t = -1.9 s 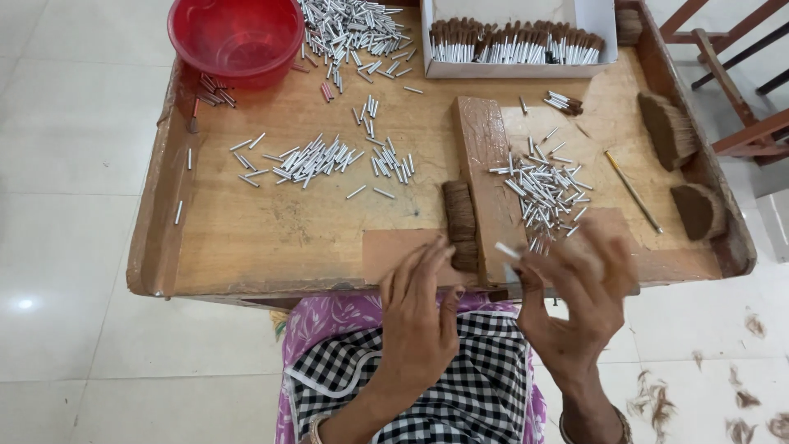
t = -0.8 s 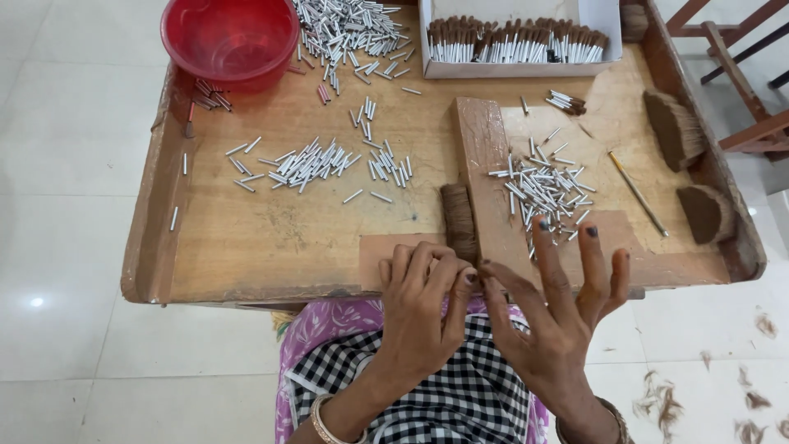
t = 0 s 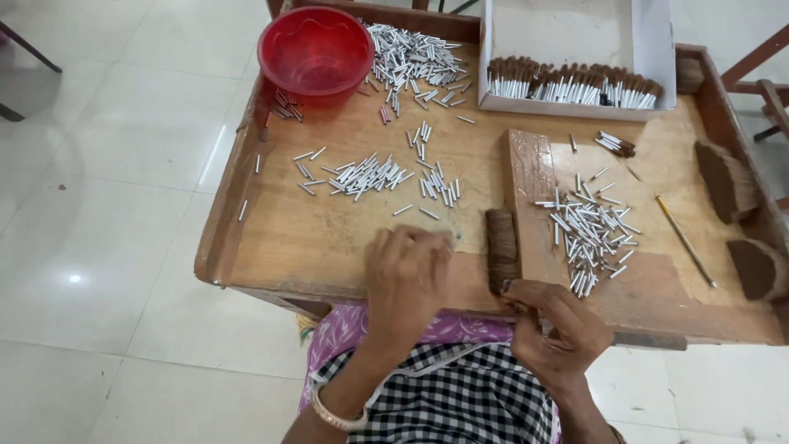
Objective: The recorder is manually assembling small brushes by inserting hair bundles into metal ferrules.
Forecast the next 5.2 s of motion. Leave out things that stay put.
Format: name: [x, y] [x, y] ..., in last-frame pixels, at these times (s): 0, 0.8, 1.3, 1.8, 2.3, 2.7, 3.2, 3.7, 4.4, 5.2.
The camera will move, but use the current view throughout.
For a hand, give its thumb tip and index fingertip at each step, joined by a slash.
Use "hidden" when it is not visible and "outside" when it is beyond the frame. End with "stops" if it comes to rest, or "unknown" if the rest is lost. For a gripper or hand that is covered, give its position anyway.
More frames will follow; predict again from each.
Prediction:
silver metal ferrule: [402, 210] [501, 307] [488, 298] [495, 305] [497, 321] hidden hidden hidden hidden hidden
silver metal ferrule: [429, 213] [429, 213] [429, 213] [429, 213] [429, 213] [429, 213] [429, 213] [429, 213] [461, 251] [505, 303]
small tuft of brown hair: [503, 290] [516, 309] [497, 299] [506, 307] [506, 324] hidden hidden hidden hidden hidden
small tuft of brown hair: hidden hidden hidden hidden hidden [502, 275] [511, 276] [519, 296] [519, 292] [520, 306]
left hand: [447, 250]/[444, 242] [483, 301]/[489, 301] [476, 292]/[478, 291] [477, 293]/[478, 298] [479, 308]/[482, 311] [495, 313]/[487, 262] [500, 279]/[501, 263] [515, 296]/[512, 294] [442, 212]/[441, 199] [488, 294]/[493, 296]
right hand: [532, 302]/[516, 286] [532, 304]/[528, 299] [513, 309]/[507, 291] [528, 300]/[521, 298] [529, 320]/[517, 317] [511, 281]/[516, 266] [517, 284]/[520, 276] [523, 310]/[530, 291] [543, 295]/[532, 289] [544, 301]/[535, 298]

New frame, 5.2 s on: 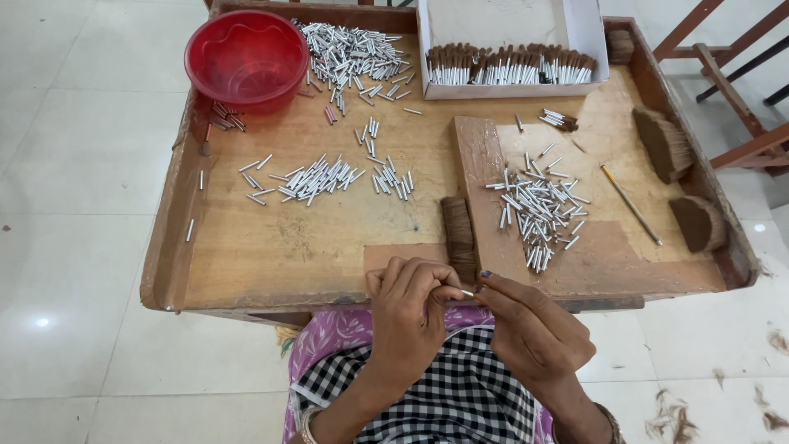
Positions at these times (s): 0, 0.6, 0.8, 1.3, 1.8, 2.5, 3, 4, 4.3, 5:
silver metal ferrule: [466, 292] [451, 289] [452, 289] [443, 286] [461, 301] hidden hidden hidden hidden hidden
small tuft of brown hair: [477, 295] [458, 288] [462, 290] [458, 288] [470, 302] hidden hidden hidden hidden hidden
small tuft of brown hair: hidden hidden hidden hidden hidden [458, 269] [466, 265] [462, 295] [462, 288] [468, 296]
left hand: [446, 286]/[450, 288] [442, 281]/[438, 283] [435, 282]/[432, 286] [420, 296]/[430, 285] [436, 299]/[446, 298] [451, 305]/[437, 257] [457, 273]/[458, 259] [461, 298]/[456, 292] [362, 231]/[356, 221] [440, 293]/[447, 288]
right hand: [499, 286]/[489, 285] [479, 294]/[469, 276] [470, 291]/[461, 276] [465, 300]/[466, 283] [483, 296]/[474, 295] [471, 276]/[472, 263] [472, 273]/[474, 265] [487, 294]/[476, 286] [489, 290]/[471, 280] [477, 296]/[480, 289]

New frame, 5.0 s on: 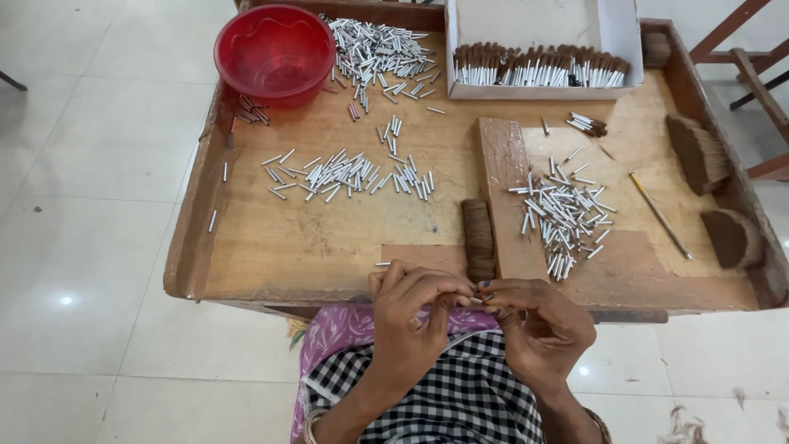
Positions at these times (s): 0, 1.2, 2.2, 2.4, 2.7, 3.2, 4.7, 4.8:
silver metal ferrule: [473, 300] hidden [419, 280] [430, 284] [451, 295] hidden hidden hidden
small tuft of brown hair: [485, 298] [456, 298] [425, 278] [435, 283] [461, 296] hidden hidden hidden
left hand: [457, 293]/[464, 289] [432, 302]/[446, 287] [403, 281]/[407, 273] [417, 282]/[419, 276] [430, 290]/[436, 288] [479, 313]/[460, 262] [480, 293]/[491, 296] [490, 304]/[487, 298]
right hand: [494, 299]/[497, 292] [478, 288]/[465, 291] [443, 280]/[430, 262] [453, 287]/[440, 271] [476, 292]/[470, 286] [512, 278]/[521, 267] [529, 294]/[516, 292] [515, 303]/[509, 293]

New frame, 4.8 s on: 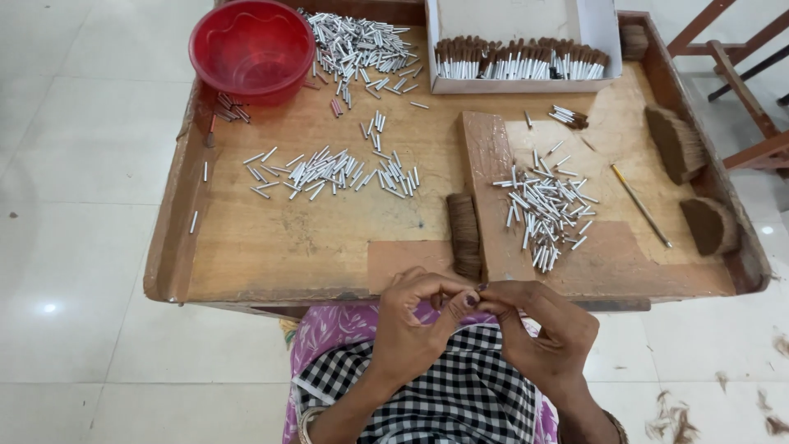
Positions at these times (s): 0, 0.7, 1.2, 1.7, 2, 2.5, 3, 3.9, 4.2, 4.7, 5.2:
silver metal ferrule: [393, 192] [393, 192] [393, 192] [393, 192] [393, 192] [393, 192] [393, 192] [393, 192] [393, 192] [401, 199] [464, 288]
silver metal ferrule: hidden hidden [468, 299] [448, 292] [445, 293] [460, 316] hidden hidden hidden hidden hidden
small tuft of brown hair: [480, 295] [475, 280] [478, 298] [455, 291] [452, 291] [466, 316] hidden hidden hidden hidden hidden
small tuft of brown hair: hidden hidden hidden hidden hidden hidden [462, 261] [478, 276] [470, 291] [478, 277] [475, 287]
left hand: [475, 299]/[473, 293] [398, 238]/[403, 227] [458, 296]/[454, 294] [440, 286]/[434, 285] [438, 286]/[432, 286] [448, 306]/[443, 312] [454, 298]/[441, 249] [471, 285]/[471, 279] [465, 296]/[460, 289] [390, 199]/[397, 185] [442, 287]/[450, 277]
right hand: [500, 297]/[493, 288] [492, 283]/[488, 278] [501, 292]/[489, 291] [473, 297]/[462, 286] [466, 302]/[456, 282] [479, 313]/[473, 311] [469, 266]/[472, 253] [484, 299]/[490, 268] [498, 283]/[485, 280] [497, 277]/[486, 273] [483, 290]/[485, 283]

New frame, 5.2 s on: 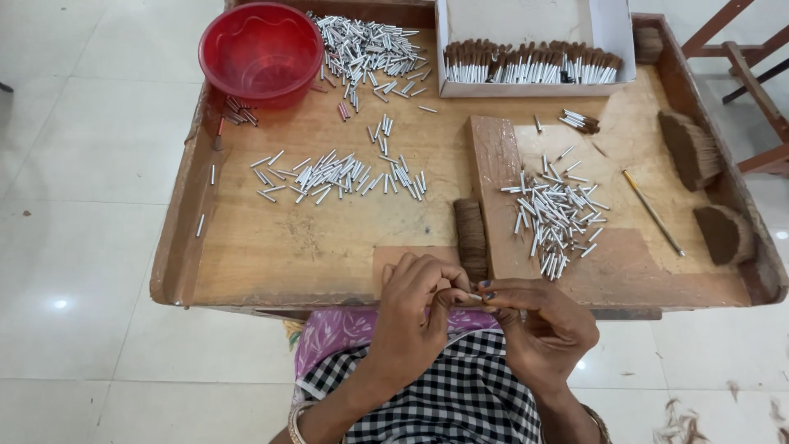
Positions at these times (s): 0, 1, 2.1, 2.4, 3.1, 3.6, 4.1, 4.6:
silver metal ferrule: [473, 296] [449, 300] hidden hidden hidden hidden hidden hidden
small tuft of brown hair: [485, 296] [459, 297] hidden hidden hidden hidden hidden hidden
small tuft of brown hair: hidden hidden hidden [471, 263] [489, 282] [490, 305] [471, 286] [401, 267]
left hand: [451, 295]/[460, 287] [440, 295]/[441, 291] [477, 324]/[457, 268] [461, 288]/[457, 251] [480, 288]/[475, 282] [485, 308]/[481, 302] [386, 193]/[376, 181] [355, 261]/[356, 241]
right hand: [493, 300]/[495, 292] [487, 311]/[467, 292] [495, 283]/[503, 262] [476, 278]/[479, 268] [498, 294]/[508, 275] [513, 300]/[506, 295] [493, 288]/[479, 281] [429, 275]/[404, 256]

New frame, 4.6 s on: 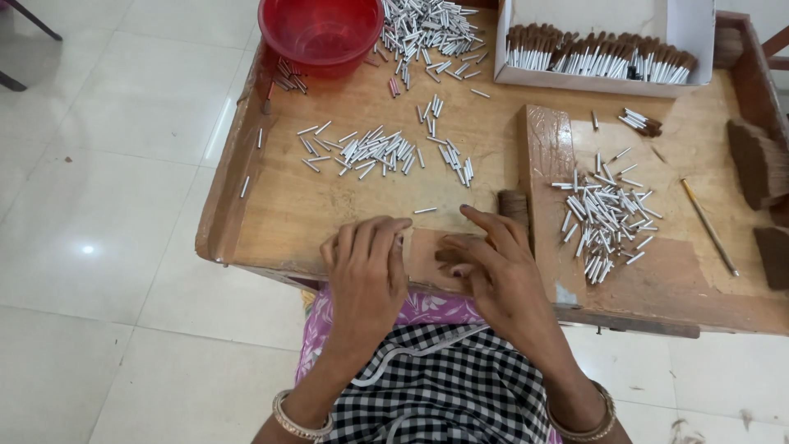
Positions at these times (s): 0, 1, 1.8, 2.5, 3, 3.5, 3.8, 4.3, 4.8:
silver metal ferrule: [425, 211] [425, 211] [425, 211] [425, 211] [425, 211] [425, 211] [425, 211] [425, 211] [498, 303]
small tuft of brown hair: [445, 257] [508, 270] [455, 255] [458, 255] [454, 256] [470, 285] [481, 297] [495, 291] [505, 297]
left hand: [398, 244]/[403, 223] [492, 291]/[498, 257] [429, 292]/[418, 247] [452, 317]/[434, 261] [433, 307]/[411, 248] [464, 279]/[461, 278] [467, 292]/[475, 292] [460, 269]/[461, 259] [478, 293]/[482, 290]
right hand: [473, 270]/[450, 246] [518, 278]/[523, 267] [475, 281]/[478, 269] [474, 294]/[489, 248] [477, 264]/[468, 240] [491, 282]/[495, 261] [511, 290]/[501, 287] [516, 293]/[503, 285] [515, 297]/[514, 293]

